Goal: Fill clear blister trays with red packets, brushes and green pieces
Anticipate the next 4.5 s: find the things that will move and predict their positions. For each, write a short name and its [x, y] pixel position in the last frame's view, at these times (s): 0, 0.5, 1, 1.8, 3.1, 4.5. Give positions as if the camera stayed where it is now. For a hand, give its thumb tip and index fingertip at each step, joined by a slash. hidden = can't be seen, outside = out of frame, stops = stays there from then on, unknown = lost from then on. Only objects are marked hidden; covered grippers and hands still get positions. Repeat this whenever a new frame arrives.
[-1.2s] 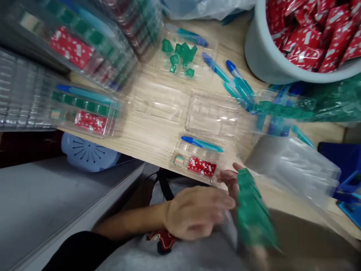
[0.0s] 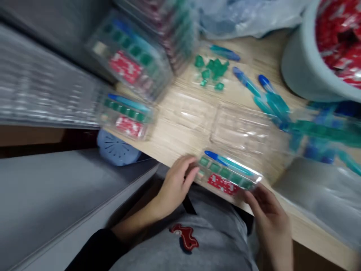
clear blister tray with red packet and brush: [226, 176] [122, 120] [121, 116] stops
strip of green pieces: [226, 173] [121, 114] [124, 111] stops
empty clear blister tray: [189, 111] [189, 111] [189, 111] [205, 169] [221, 170] [221, 170]
left hand: [194, 167]/[197, 160] [88, 111]/[91, 104] [130, 121]/[126, 97] [212, 195]/[217, 194] outside [227, 198]/[232, 187]
right hand: [243, 189]/[246, 181] [140, 132]/[150, 119] [210, 150]/[204, 140] [250, 160]/[242, 151] outside unknown

